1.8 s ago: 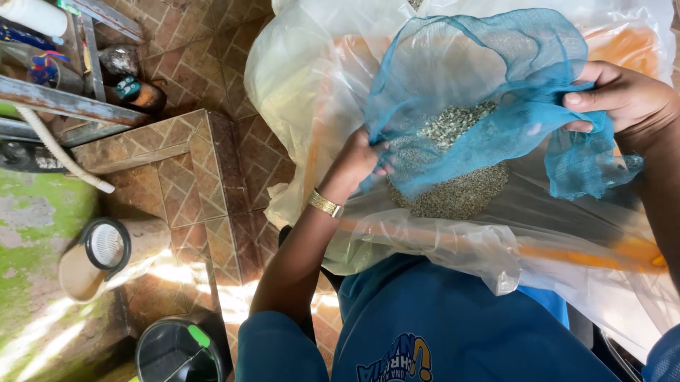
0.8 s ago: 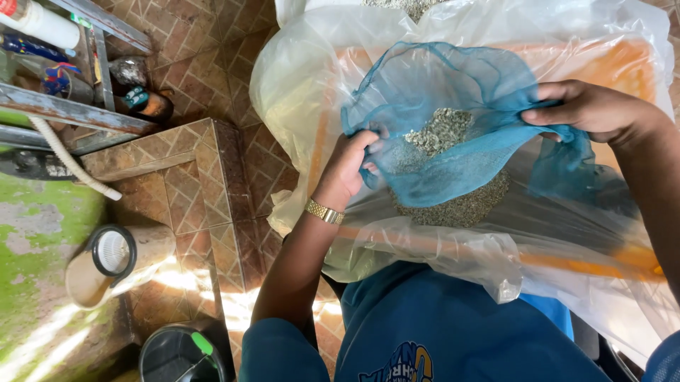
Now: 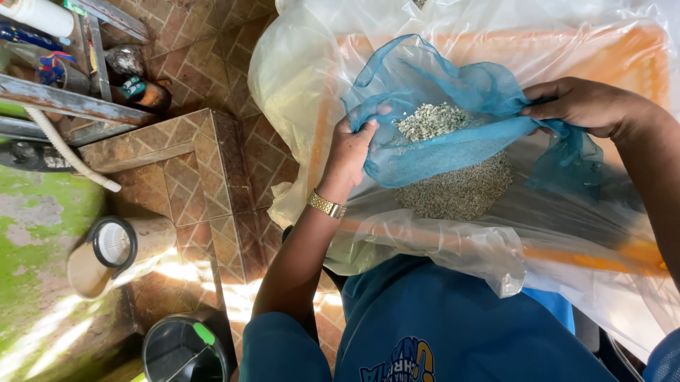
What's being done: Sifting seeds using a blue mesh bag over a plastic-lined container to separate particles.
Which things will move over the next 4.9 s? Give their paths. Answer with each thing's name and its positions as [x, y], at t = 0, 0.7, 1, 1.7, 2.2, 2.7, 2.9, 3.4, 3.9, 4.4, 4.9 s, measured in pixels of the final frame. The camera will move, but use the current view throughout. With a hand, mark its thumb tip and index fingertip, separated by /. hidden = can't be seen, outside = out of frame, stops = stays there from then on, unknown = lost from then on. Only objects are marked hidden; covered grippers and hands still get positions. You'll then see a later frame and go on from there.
blue mesh bag with seeds: [444, 119] [462, 116] [438, 139] [439, 139] [459, 115] [476, 111] [451, 129] [461, 115] [443, 132] [449, 123] [442, 124]
left hand: [376, 121]/[386, 109] [411, 145]/[413, 146] [388, 120]/[406, 108] [394, 126]/[417, 117] [402, 134]/[414, 125] [396, 136]/[394, 149] [388, 124]/[385, 142] [393, 129]/[404, 112] [401, 125]/[401, 139] [395, 122]/[415, 102] [381, 122]/[393, 116]
right hand: [524, 115]/[511, 120] [535, 94]/[516, 88] [502, 136]/[520, 145] [505, 140]/[514, 152] [535, 106]/[534, 111] [558, 116]/[542, 118] [525, 126]/[544, 136] [538, 108]/[534, 106] [513, 130]/[494, 131] [522, 119]/[523, 120] [524, 127]/[522, 135]

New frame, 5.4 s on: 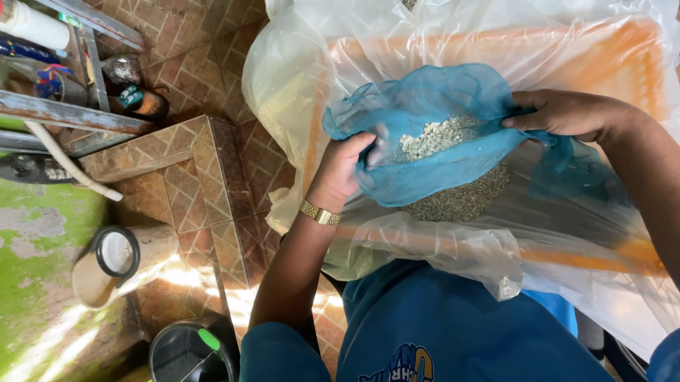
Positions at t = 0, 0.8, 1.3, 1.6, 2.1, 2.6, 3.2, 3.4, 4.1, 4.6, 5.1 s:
blue mesh bag with seeds: [431, 136] [467, 115] [431, 139] [440, 123] [460, 109] [426, 139] [451, 106] [448, 113] [462, 110] [437, 129] [439, 136]
left hand: [377, 132]/[385, 136] [392, 143]/[396, 135] [387, 124]/[409, 104] [386, 130]/[401, 117] [388, 143]/[396, 129] [382, 122]/[403, 101] [386, 131]/[367, 137] [380, 125]/[367, 139] [398, 152]/[400, 128] [393, 140]/[403, 135] [399, 147]/[411, 148]
right hand: [505, 124]/[489, 112] [557, 108]/[545, 119] [502, 138]/[479, 133] [514, 113]/[494, 110] [547, 105]/[533, 103] [502, 137]/[482, 132] [542, 89]/[532, 76] [536, 98]/[524, 83] [530, 75]/[530, 79] [494, 124]/[488, 125] [497, 117]/[485, 117]

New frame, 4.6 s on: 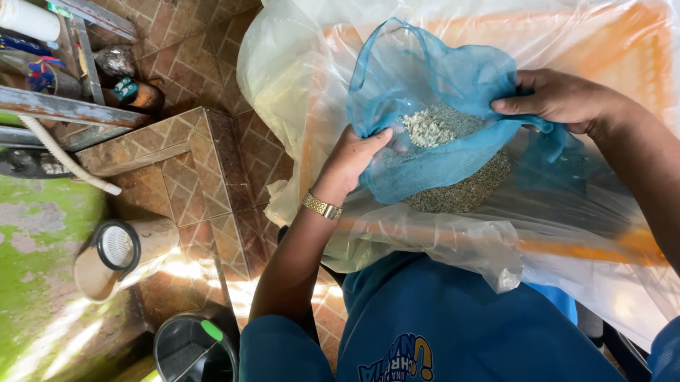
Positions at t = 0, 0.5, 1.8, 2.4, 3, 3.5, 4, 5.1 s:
blue mesh bag with seeds: [438, 117] [439, 124] [453, 108] [428, 129] [451, 106] [457, 104] [429, 126] [442, 125]
left hand: [392, 129]/[403, 124] [399, 136]/[410, 136] [392, 141]/[399, 119] [392, 123]/[407, 84] [393, 128]/[401, 97] [394, 138]/[404, 111] [399, 131]/[413, 88] [396, 140]/[406, 113]
right hand: [496, 111]/[490, 112] [500, 103]/[487, 103] [523, 99]/[509, 96] [494, 118]/[493, 128] [527, 83]/[523, 76] [530, 100]/[496, 83] [494, 126]/[478, 122] [506, 122]/[465, 99]

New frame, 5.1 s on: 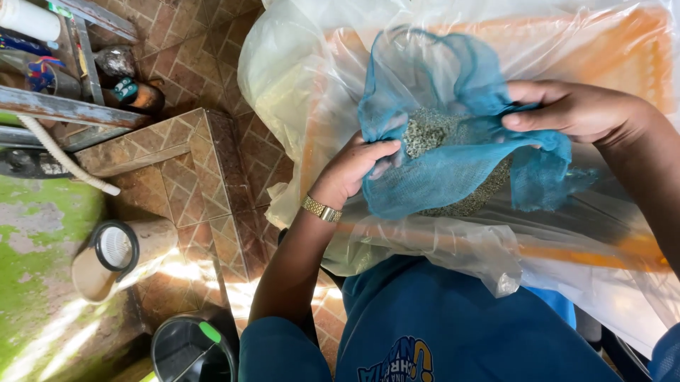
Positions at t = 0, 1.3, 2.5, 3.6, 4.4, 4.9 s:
blue mesh bag with seeds: [444, 129] [463, 110] [454, 113] [451, 111] [439, 128] [438, 120]
left hand: [398, 144]/[408, 117] [398, 140]/[406, 110] [393, 142]/[404, 118] [392, 139]/[401, 113] [400, 144]/[416, 108] [396, 132]/[403, 95]
right hand: [507, 127]/[467, 104] [541, 117]/[509, 101] [524, 116]/[495, 98] [520, 115]/[492, 99] [496, 118]/[480, 121] [498, 114]/[473, 104]

